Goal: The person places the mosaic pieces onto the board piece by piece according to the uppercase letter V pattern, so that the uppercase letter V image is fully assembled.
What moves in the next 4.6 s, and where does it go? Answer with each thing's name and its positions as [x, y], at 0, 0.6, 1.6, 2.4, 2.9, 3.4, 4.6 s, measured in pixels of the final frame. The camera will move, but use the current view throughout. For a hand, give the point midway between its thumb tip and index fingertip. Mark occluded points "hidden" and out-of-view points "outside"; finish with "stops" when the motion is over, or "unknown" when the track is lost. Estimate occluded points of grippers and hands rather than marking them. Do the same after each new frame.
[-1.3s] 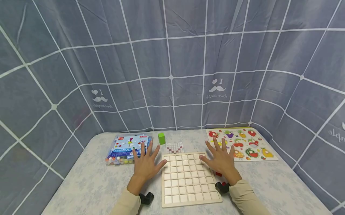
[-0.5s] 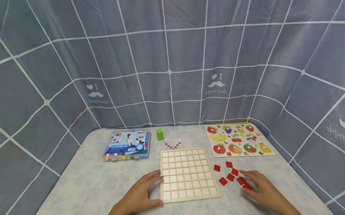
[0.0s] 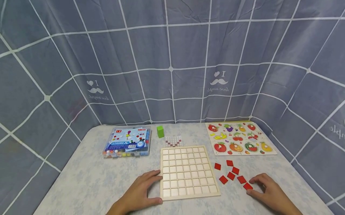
red square mosaic tile: [248, 187] [247, 186] [249, 182] [195, 153] [170, 160] [168, 162] [166, 163]
right hand: [246, 188] [247, 189] [248, 184] [196, 154] [169, 162] [167, 163] [166, 165]

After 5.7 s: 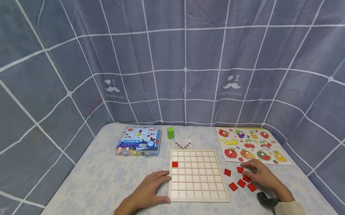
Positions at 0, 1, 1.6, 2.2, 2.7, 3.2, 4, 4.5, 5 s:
red square mosaic tile: [240, 170] [239, 169] [239, 168] [228, 162] [192, 161] [181, 170] stops
right hand: [240, 170] [239, 171] [238, 173] [226, 166] [191, 164] [180, 173] stops

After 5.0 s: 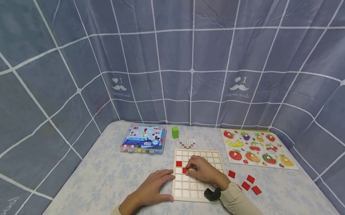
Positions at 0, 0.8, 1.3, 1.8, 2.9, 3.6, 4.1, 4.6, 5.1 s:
red square mosaic tile: [257, 190] [257, 190] [257, 190] [255, 190] [254, 190] [250, 177] [202, 168] [193, 177] [193, 178]
right hand: [184, 172] [236, 171] [255, 191] [253, 190] [252, 191] [248, 179] [202, 170] [192, 179] [192, 180]

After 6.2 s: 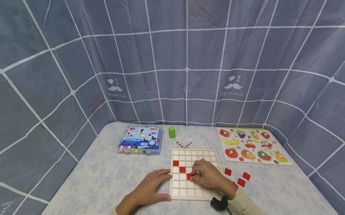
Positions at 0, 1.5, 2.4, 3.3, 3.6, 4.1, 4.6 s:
right hand: [190, 180] [236, 170] [242, 177] stops

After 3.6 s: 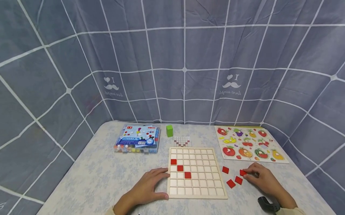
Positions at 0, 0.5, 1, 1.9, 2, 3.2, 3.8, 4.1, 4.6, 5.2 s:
red square mosaic tile: [243, 173] [243, 172] [243, 173] [236, 170] [227, 170] [193, 184] stops
right hand: [242, 175] [242, 175] [242, 175] [233, 172] [226, 171] [191, 186] stops

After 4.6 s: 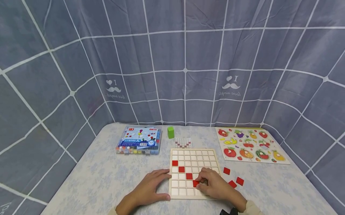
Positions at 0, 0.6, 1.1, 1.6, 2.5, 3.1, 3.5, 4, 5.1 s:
red square mosaic tile: [240, 181] [240, 181] [240, 181] [240, 181] [240, 180] [241, 180] [239, 177] [217, 171] [203, 175]
right hand: [195, 186] [196, 186] [195, 186] [206, 176] [238, 184] [239, 183] [236, 180] [215, 173] [201, 177]

